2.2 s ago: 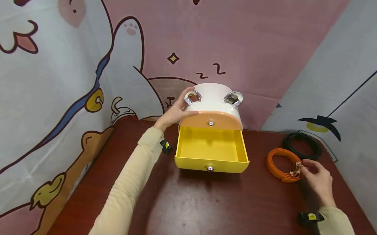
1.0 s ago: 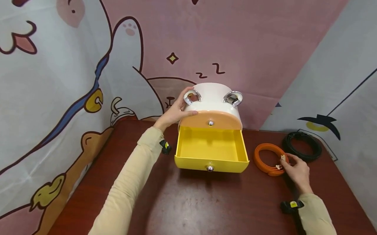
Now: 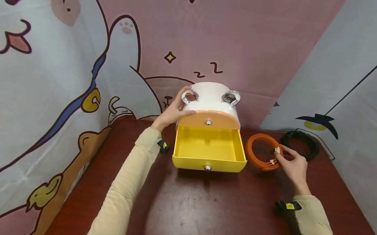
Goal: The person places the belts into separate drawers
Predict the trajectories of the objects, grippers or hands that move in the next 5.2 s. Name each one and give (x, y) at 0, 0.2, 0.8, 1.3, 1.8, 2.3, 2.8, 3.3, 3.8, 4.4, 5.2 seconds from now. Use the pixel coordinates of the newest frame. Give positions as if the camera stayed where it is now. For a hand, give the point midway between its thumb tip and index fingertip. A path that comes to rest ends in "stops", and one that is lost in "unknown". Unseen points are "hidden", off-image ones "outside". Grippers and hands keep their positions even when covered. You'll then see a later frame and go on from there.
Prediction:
orange coiled belt: (264, 152) (263, 149) (260, 140) (260, 137) (260, 142) (249, 136) (222, 140) (218, 144) (206, 143) stops
right hand: (284, 149) (283, 145) (281, 135) (284, 131) (282, 134) (271, 129) (241, 131) (234, 134) (222, 135) (226, 134) (216, 157)

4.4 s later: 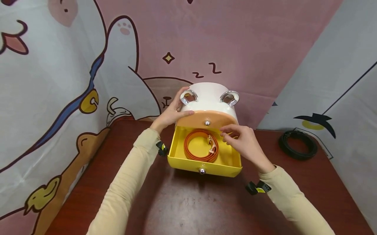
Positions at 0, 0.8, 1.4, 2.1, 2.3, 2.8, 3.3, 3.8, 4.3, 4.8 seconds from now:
yellow drawer: (204, 152) (204, 152) (205, 153) (206, 151) (207, 150) (208, 146) (207, 145) (207, 144) (206, 141) (206, 138)
right hand: (225, 134) (215, 157) (205, 175) (206, 172) (208, 172) (209, 163) (209, 161) (208, 160) (207, 151) (208, 145)

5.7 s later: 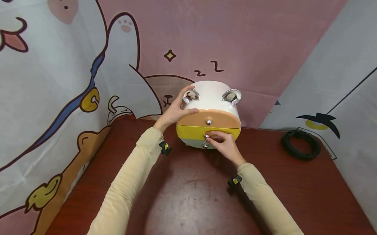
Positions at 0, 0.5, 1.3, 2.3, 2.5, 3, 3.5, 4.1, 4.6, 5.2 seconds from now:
right hand: (211, 138) (210, 137) (211, 137) (210, 135) (210, 136) (212, 142) (210, 147) (207, 150) (207, 151) (210, 149)

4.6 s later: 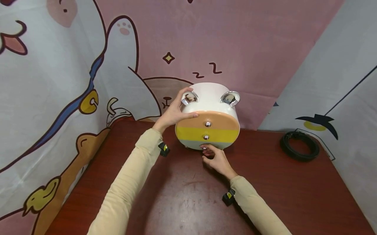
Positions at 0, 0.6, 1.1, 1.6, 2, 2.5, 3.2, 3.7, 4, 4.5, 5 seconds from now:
pale green drawer: (205, 146) (205, 146) (206, 145) (205, 146) (205, 149) (206, 151) (206, 155) (206, 158) (206, 159) stops
right hand: (206, 152) (209, 151) (208, 151) (208, 153) (208, 159) (208, 163) (208, 171) (209, 178) (208, 180) (209, 184) (209, 187)

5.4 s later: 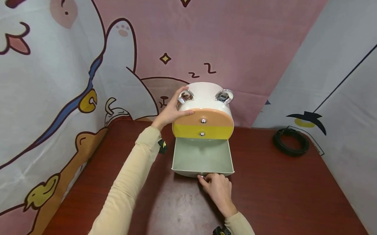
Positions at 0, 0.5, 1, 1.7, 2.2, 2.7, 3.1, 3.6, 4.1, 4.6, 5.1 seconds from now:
black coiled belt: (291, 142) (291, 142) (291, 142) (291, 142) (291, 142) (291, 142) (291, 141) (290, 142) (277, 145) (271, 153) (265, 154)
right hand: (205, 180) (211, 164) (227, 156) (251, 153) (265, 153) (283, 146) (298, 145) (307, 147) (296, 147) (284, 147) (280, 145)

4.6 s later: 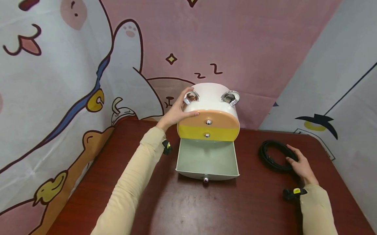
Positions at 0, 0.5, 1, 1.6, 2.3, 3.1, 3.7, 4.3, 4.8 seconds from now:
black coiled belt: (278, 156) (272, 157) (262, 157) (255, 160) (255, 157) (256, 154) (244, 155) (230, 156) (221, 156)
right hand: (292, 150) (288, 148) (277, 148) (272, 151) (272, 148) (275, 145) (262, 145) (247, 145) (237, 145)

